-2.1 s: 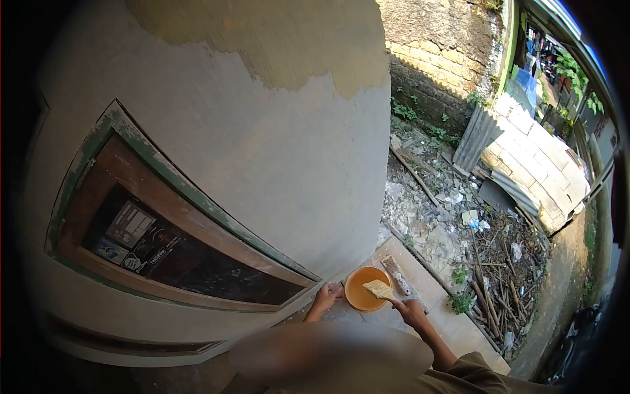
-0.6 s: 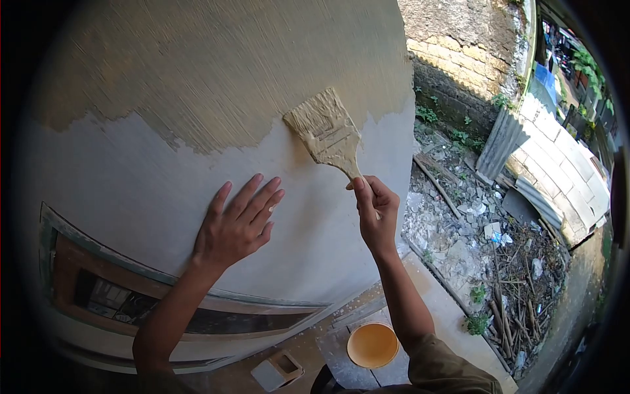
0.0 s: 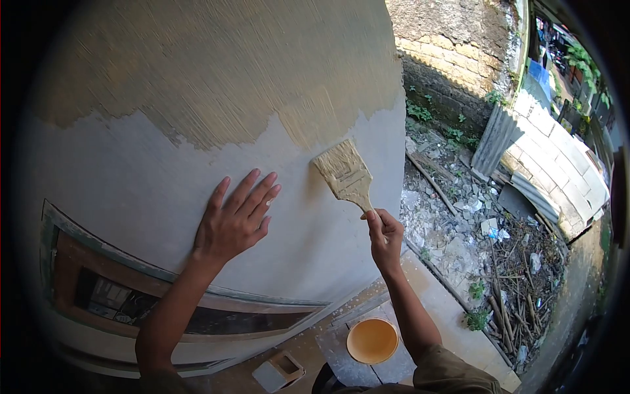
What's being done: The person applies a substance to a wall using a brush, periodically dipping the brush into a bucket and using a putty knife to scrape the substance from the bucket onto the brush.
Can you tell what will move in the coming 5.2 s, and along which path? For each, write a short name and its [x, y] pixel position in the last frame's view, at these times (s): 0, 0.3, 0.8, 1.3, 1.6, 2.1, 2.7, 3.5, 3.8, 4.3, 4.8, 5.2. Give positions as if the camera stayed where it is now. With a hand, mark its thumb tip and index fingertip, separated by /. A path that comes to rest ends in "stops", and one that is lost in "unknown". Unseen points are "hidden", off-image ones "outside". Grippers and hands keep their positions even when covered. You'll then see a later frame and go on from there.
wide paint brush: [349, 180] [326, 132] [350, 134] [356, 166] [321, 138] [311, 134] [324, 125] [373, 149] [376, 116] [415, 107] [408, 86] [406, 96]
right hand: [369, 212]/[362, 218] [351, 172]/[342, 184] [376, 174]/[362, 186] [377, 196]/[366, 205] [345, 175]/[336, 186] [339, 175]/[332, 185] [351, 168]/[340, 179] [393, 178]/[383, 187] [399, 151]/[387, 159] [433, 140]/[420, 148] [427, 115]/[413, 126] [425, 124]/[413, 135]

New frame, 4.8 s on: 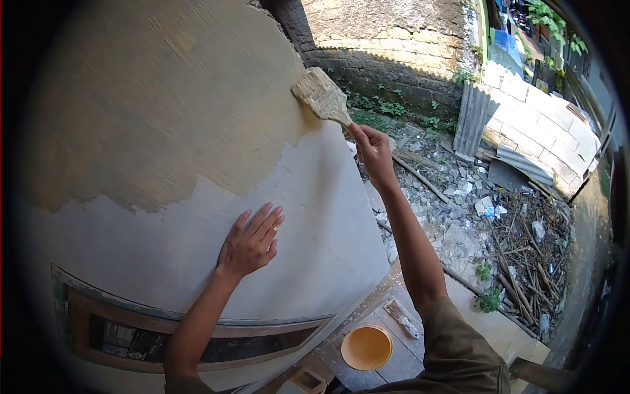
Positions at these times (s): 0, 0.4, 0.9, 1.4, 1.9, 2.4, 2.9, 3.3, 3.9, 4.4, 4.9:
wide paint brush: [329, 101] [332, 111] [342, 105] [355, 125] [357, 131] [356, 136] [357, 132] [360, 137] [356, 109] [376, 196] [388, 332]
right hand: [354, 126]/[345, 140] [357, 135]/[350, 148] [368, 132]/[360, 143] [378, 152]/[369, 163] [380, 156]/[369, 166] [378, 158]/[371, 170] [376, 156]/[367, 164] [381, 158]/[372, 168] [378, 138]/[366, 145] [395, 219]/[387, 229] [401, 341]/[414, 342]

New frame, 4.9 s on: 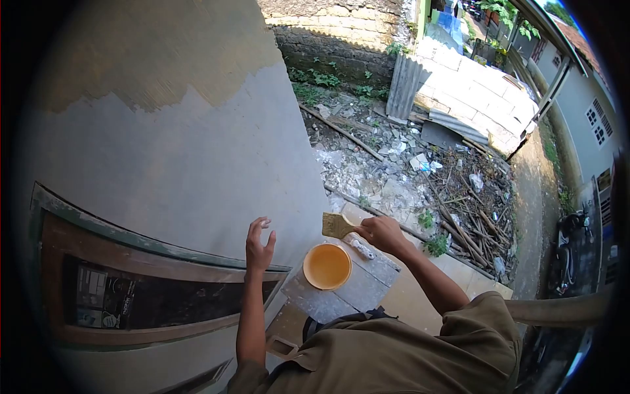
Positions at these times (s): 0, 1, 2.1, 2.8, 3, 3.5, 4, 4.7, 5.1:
wide paint brush: [342, 226] [326, 266] [330, 263] [339, 273] [329, 260] [154, 126] [144, 100] [133, 100] [146, 91]
left hand: [273, 232]/[269, 222] [304, 284]/[302, 277] [302, 282]/[303, 277] [301, 282]/[300, 277] [266, 274]/[260, 264] [124, 206]/[115, 181] [121, 174]/[108, 148] [121, 173]/[109, 148] unknown
right hand: [356, 231]/[368, 234] [329, 266]/[330, 265] [341, 273]/[353, 271] [352, 282]/[363, 283] [344, 272]/[348, 276] [181, 146]/[186, 165] [165, 119]/[169, 135] [155, 119]/[159, 133] [169, 112]/[171, 129]

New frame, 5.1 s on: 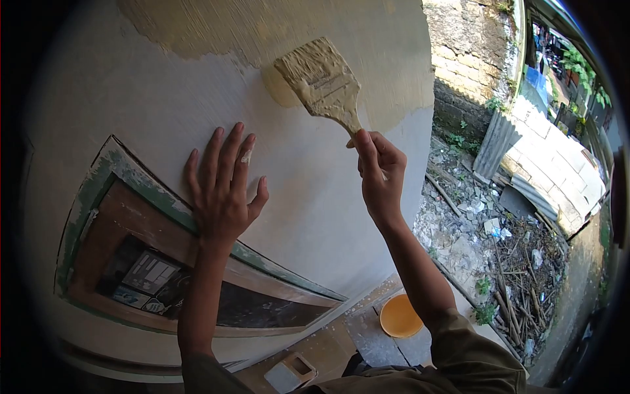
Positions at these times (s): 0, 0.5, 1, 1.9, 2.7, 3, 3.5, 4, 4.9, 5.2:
wide paint brush: [329, 91] [344, 134] [338, 150] [327, 138] [368, 133] [362, 131] [379, 140] [380, 152] [368, 144] [372, 157]
right hand: [361, 133]/[348, 151] [372, 171]/[359, 184] [363, 180]/[352, 193] [354, 173]/[346, 185] [390, 164]/[380, 174] [383, 160]/[372, 169] [399, 170]/[388, 178] [399, 180]/[389, 189] [389, 171]/[380, 182] [392, 181]/[384, 192]

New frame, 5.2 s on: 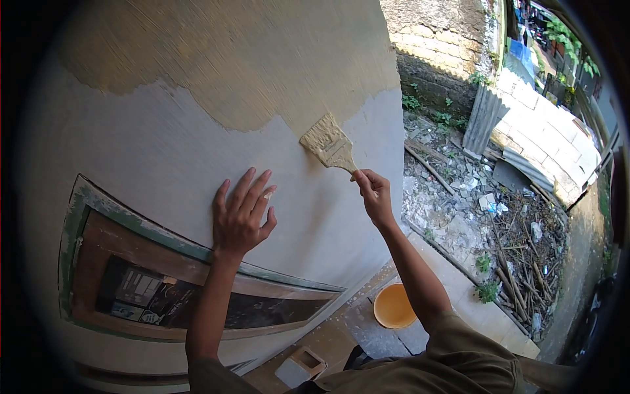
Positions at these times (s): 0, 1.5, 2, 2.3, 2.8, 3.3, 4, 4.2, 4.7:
wide paint brush: [334, 149] [342, 139] [341, 160] [339, 137] [336, 146] [331, 122] [300, 141] [306, 150] [359, 198]
right hand: [357, 172]/[352, 183] [365, 167]/[355, 177] [363, 181]/[356, 191] [365, 163]/[357, 174] [361, 171]/[354, 182] [357, 154]/[347, 164] [327, 167]/[319, 178] [332, 174]/[325, 184] [382, 220]/[378, 231]

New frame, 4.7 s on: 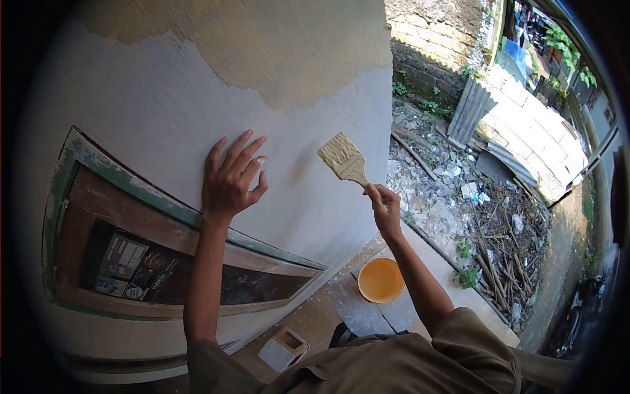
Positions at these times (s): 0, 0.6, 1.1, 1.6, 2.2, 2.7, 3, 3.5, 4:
wide paint brush: [348, 164] [388, 281] [377, 277] [383, 277] [388, 278] [385, 282] [385, 279] [389, 280] [390, 271]
left hand: [259, 170]/[259, 163] [357, 284]/[352, 278] [353, 290]/[354, 285] [353, 290]/[354, 286] [353, 290]/[354, 285] [355, 290]/[355, 285] [355, 291]/[354, 285] [357, 291]/[354, 285] [340, 285]/[335, 281]
right hand: [369, 187]/[365, 198] [393, 282]/[404, 281] [377, 275]/[379, 275] [390, 274]/[395, 272] [396, 283]/[404, 285] [393, 288]/[403, 293] [395, 289]/[404, 292] [400, 293]/[408, 297] [404, 285]/[405, 289]

